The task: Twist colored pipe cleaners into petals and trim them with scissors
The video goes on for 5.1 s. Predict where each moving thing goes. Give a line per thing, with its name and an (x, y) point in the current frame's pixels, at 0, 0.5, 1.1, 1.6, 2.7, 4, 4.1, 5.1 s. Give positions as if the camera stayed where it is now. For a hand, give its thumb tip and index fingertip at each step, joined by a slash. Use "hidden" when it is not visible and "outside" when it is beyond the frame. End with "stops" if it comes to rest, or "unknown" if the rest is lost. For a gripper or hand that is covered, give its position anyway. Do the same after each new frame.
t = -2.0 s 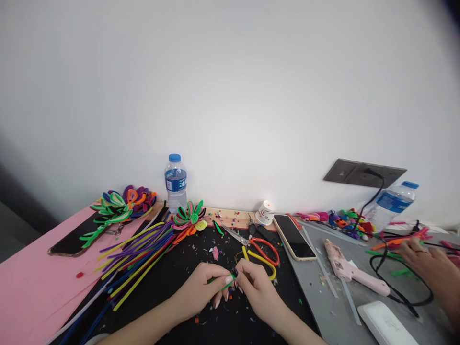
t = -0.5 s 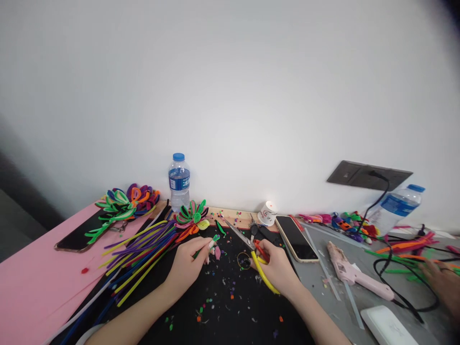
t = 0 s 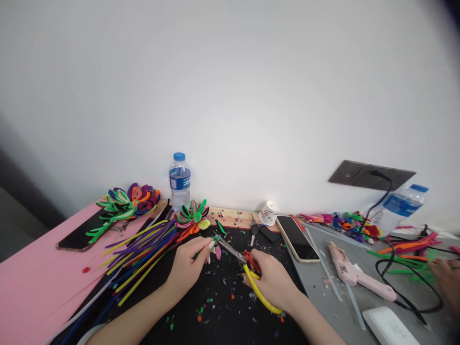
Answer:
green and purple pipe cleaner petal: (213, 242) (216, 245) (215, 244) (212, 251) (209, 253) (212, 242) (212, 242) (206, 254)
right hand: (247, 278)/(257, 272) (246, 282)/(256, 278) (244, 281)/(254, 279) (248, 280)/(260, 278) (251, 279)/(256, 267) (245, 281)/(258, 278) (245, 281)/(259, 279) (250, 287)/(256, 272)

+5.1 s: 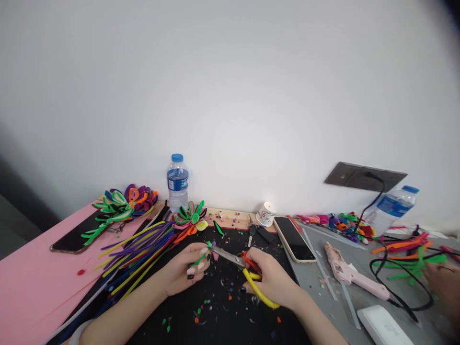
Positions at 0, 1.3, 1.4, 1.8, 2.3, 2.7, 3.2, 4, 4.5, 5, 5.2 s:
red and yellow handled scissors: (246, 265) (243, 268) (243, 268) (245, 269) (242, 287) (246, 261) (242, 267) (242, 266) (245, 271) (240, 296) (234, 309)
green and purple pipe cleaner petal: (204, 255) (209, 242) (209, 244) (202, 254) (190, 284) (201, 245) (207, 242) (210, 243) (203, 256) (189, 292) (181, 321)
left hand: (207, 251)/(205, 257) (209, 243)/(210, 254) (211, 242)/(212, 256) (209, 247)/(205, 255) (193, 279)/(181, 289) (207, 238)/(207, 246) (210, 247)/(214, 250) (212, 246)/(214, 257) (210, 250)/(207, 261) (192, 286)/(182, 301) (188, 309)/(173, 324)
right hand: (247, 287)/(253, 273) (242, 280)/(255, 280) (243, 280)/(255, 279) (245, 283)/(259, 276) (240, 317)/(255, 292) (246, 286)/(252, 267) (240, 287)/(251, 282) (243, 280)/(255, 283) (246, 286)/(259, 283) (241, 321)/(257, 302) (238, 333)/(249, 309)

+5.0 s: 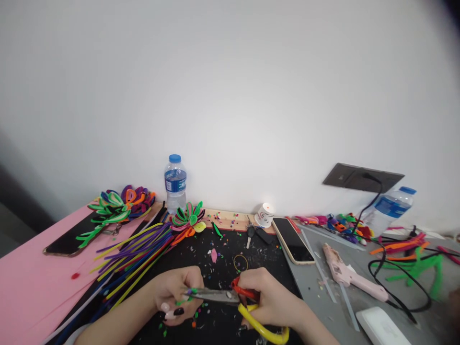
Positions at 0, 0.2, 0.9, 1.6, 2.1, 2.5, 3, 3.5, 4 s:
red and yellow handled scissors: (239, 299) (232, 313) (243, 267) stops
green and purple pipe cleaner petal: (186, 296) (177, 326) (207, 244) (208, 245) (207, 248) (209, 246) (209, 249) (206, 257) (209, 254)
left hand: (189, 290)/(179, 305) (184, 314)/(170, 330) (207, 246)/(208, 258) (206, 249)/(210, 254) (207, 249)/(209, 260) (208, 250)/(210, 260) (210, 248)/(211, 262) stops
right hand: (240, 325)/(255, 305) (236, 337)/(247, 312) (242, 288)/(250, 277) (242, 284)/(253, 281) (240, 287)/(249, 284) (238, 286)/(248, 287) (242, 283)/(251, 285) (242, 283)/(252, 286) (239, 291)/(250, 282)

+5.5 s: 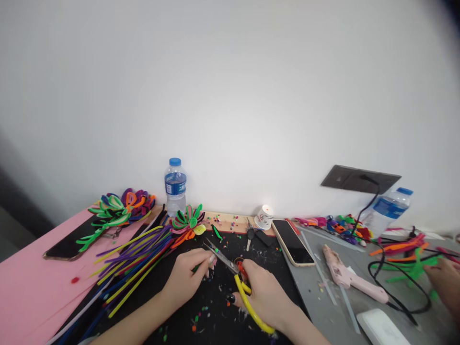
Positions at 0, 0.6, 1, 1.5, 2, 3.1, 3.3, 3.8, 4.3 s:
red and yellow handled scissors: (239, 273) (241, 275) (251, 253) stops
green and purple pipe cleaner petal: (213, 254) (212, 258) (211, 263) (225, 269) (233, 278) (237, 283) (236, 282) (235, 283) (234, 279)
left hand: (212, 258)/(211, 273) (213, 258)/(216, 270) (217, 254)/(219, 265) (224, 265)/(218, 265) (235, 284)/(233, 288) (239, 289)/(235, 294) (239, 290)/(231, 298) (237, 286)/(227, 302) (234, 284)/(223, 300)
right hand: (238, 297)/(245, 281) (238, 284)/(247, 286) (257, 260)/(258, 255) (246, 275)/(240, 265) (244, 270)/(247, 285) (239, 269)/(247, 288) (240, 269)/(247, 287) (240, 272)/(248, 290) (241, 268)/(249, 286)

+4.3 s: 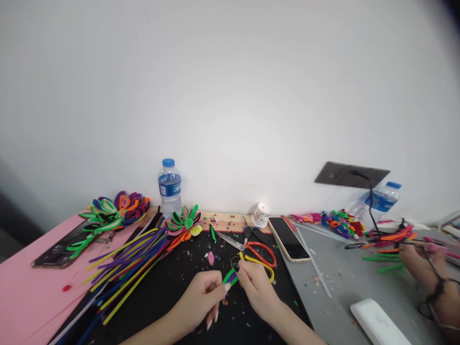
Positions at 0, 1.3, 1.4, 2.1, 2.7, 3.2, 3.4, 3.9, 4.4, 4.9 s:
green and purple pipe cleaner petal: (231, 277) (226, 274) (229, 272) (211, 234) (214, 231) stops
black pipe cleaner: hidden hidden hidden hidden hidden (151, 220) (153, 221) (219, 253) (217, 271) (220, 262)
red pipe cleaner: hidden hidden hidden hidden hidden hidden (148, 256) (218, 252) (209, 254) (209, 254)
left hand: (230, 282)/(220, 298) (231, 275)/(224, 285) (230, 275)/(223, 287) (193, 269)/(181, 283) (144, 262)/(149, 262) (144, 241)/(146, 247) (161, 231)/(163, 231) (222, 250)/(218, 251) (211, 245)/(210, 248) (222, 261)/(223, 265)
right hand: (237, 267)/(246, 284) (233, 271)/(236, 285) (233, 268)/(237, 283) (221, 230)/(223, 232) (232, 253)/(230, 257) (235, 255)/(234, 264) (234, 259)/(229, 266) (227, 269)/(227, 290) (238, 264)/(233, 260) (232, 273)/(229, 275)

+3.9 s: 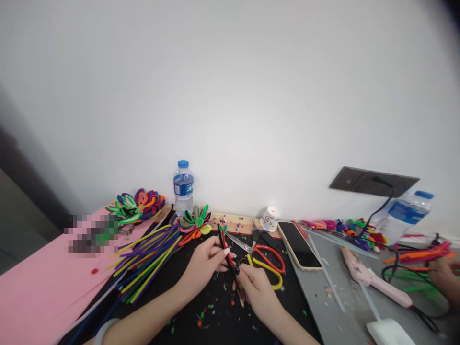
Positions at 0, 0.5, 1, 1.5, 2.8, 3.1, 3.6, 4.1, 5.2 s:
black pipe cleaner: (228, 253) (226, 271) (228, 262) (239, 268) (235, 263) (228, 270) (209, 237) (212, 235) hidden
red pipe cleaner: (227, 252) (219, 253) (219, 253) (219, 253) (219, 253) (219, 253) (228, 257) (229, 257) (230, 269)
left hand: (231, 251)/(227, 251) (220, 245)/(219, 248) (230, 261)/(231, 266) (233, 272)/(239, 285) (227, 261)/(230, 258) (226, 256)/(228, 267) (207, 237)/(213, 240) (216, 250)/(220, 233) (226, 264)/(228, 280)
right hand: (235, 270)/(234, 290) (246, 266)/(241, 262) (239, 274)/(237, 276) (237, 272)/(240, 266) (240, 265)/(246, 278) (235, 276)/(239, 283) (247, 271)/(241, 270) (248, 270)/(242, 269) (241, 269)/(242, 268)

